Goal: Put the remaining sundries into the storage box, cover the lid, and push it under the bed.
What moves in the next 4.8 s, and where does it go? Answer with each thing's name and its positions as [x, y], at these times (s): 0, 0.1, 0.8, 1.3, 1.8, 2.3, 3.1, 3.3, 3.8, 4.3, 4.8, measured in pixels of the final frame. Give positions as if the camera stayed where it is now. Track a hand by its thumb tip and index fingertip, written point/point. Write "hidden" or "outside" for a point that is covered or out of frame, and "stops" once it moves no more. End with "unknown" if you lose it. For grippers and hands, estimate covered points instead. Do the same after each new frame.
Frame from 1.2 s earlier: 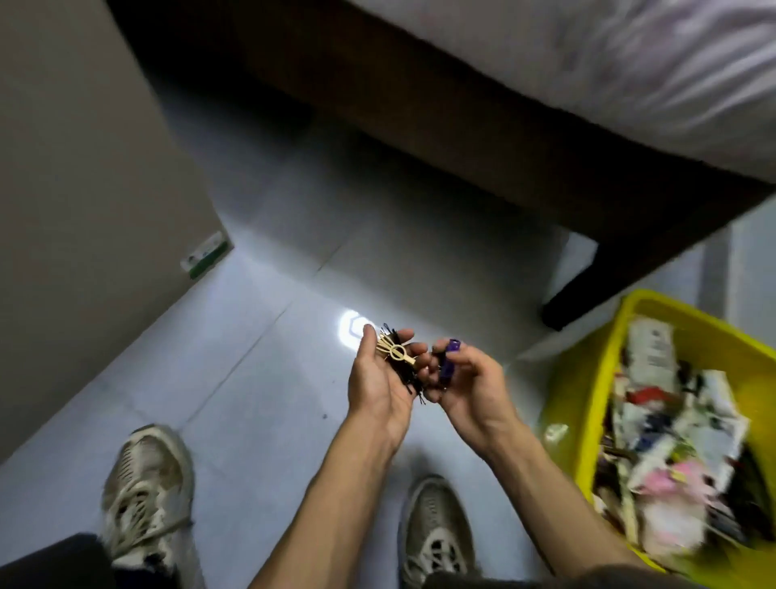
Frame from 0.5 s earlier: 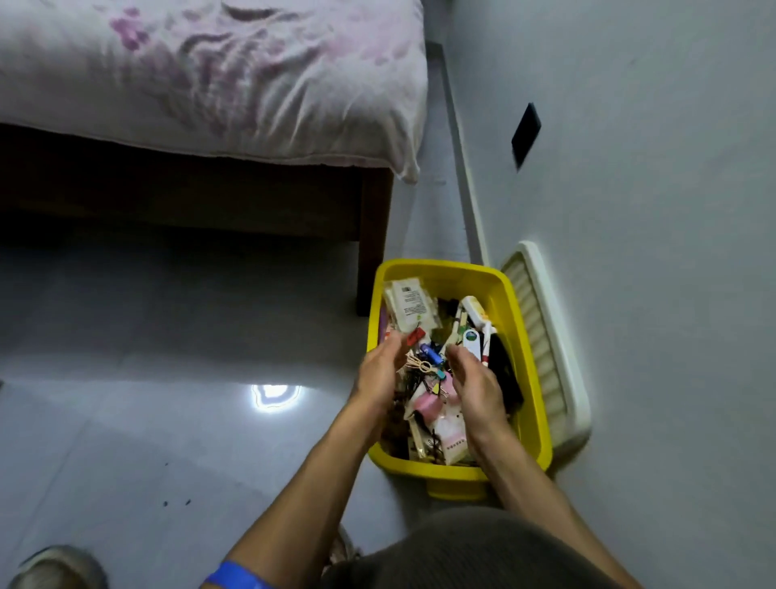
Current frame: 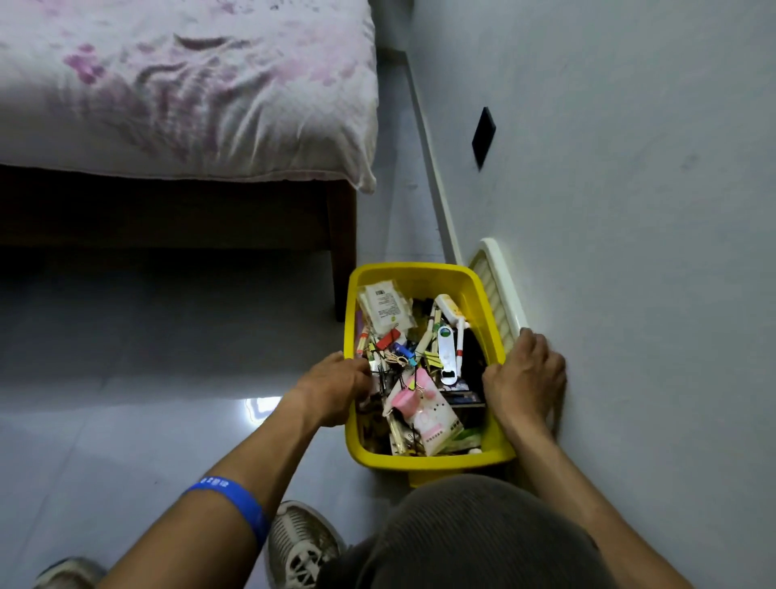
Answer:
yellow storage box: [424, 368] [426, 369] [239, 415] [136, 407] [60, 492] stops
white lid with yellow handle: [509, 316] [508, 316] [329, 360] [171, 320] outside [109, 377] [150, 387] [151, 389] [147, 386] [137, 382] [144, 386]
left hand: [357, 403]/[368, 397] [354, 411]/[362, 401] [240, 499]/[242, 496] [230, 435]/[220, 427] outside outside outside [0, 448]/outside [1, 438]/outside [177, 392]/[169, 357] [194, 412]/[183, 367]
right hand: [499, 372]/[520, 348] [508, 369]/[525, 352] [345, 380]/[335, 372] [255, 328]/[237, 311] [62, 289]/[32, 257] [162, 280]/[147, 249] [169, 404]/[159, 363] [168, 404]/[159, 363] [166, 405]/[156, 364] [175, 399]/[166, 369] [261, 365]/[288, 369]

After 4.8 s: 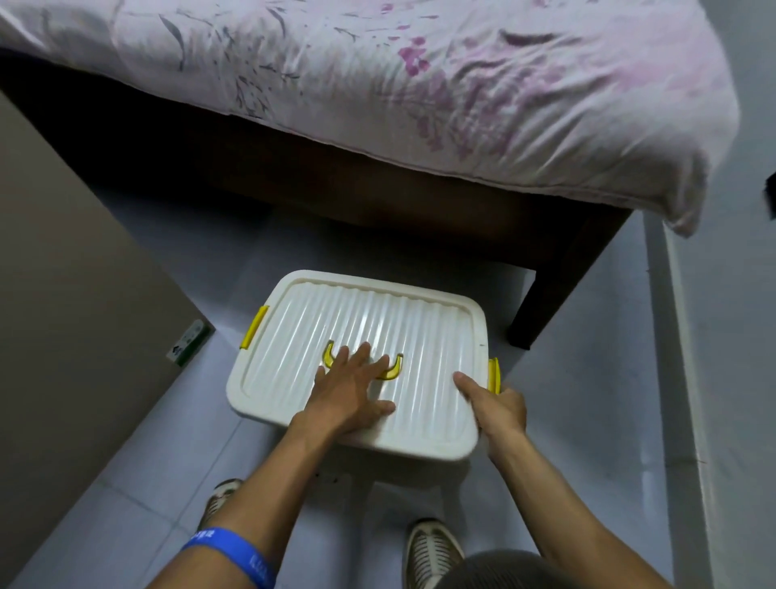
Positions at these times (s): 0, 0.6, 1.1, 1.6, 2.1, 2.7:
yellow storage box: [361, 386] [361, 386] [368, 373] [403, 314] [413, 277] [418, 271]
white lid with yellow handle: [361, 362] [361, 359] [368, 348] [408, 274] [416, 256] [421, 253]
left hand: [392, 401]/[388, 352] [334, 389]/[313, 352] [274, 387]/[264, 373] [333, 302]/[327, 283] [358, 270]/[349, 246] [363, 265]/[354, 248]
right hand: [458, 376]/[477, 387] [429, 427]/[450, 380] [468, 409]/[465, 394] [495, 321]/[496, 303] [506, 272]/[507, 260] [510, 281]/[507, 283]

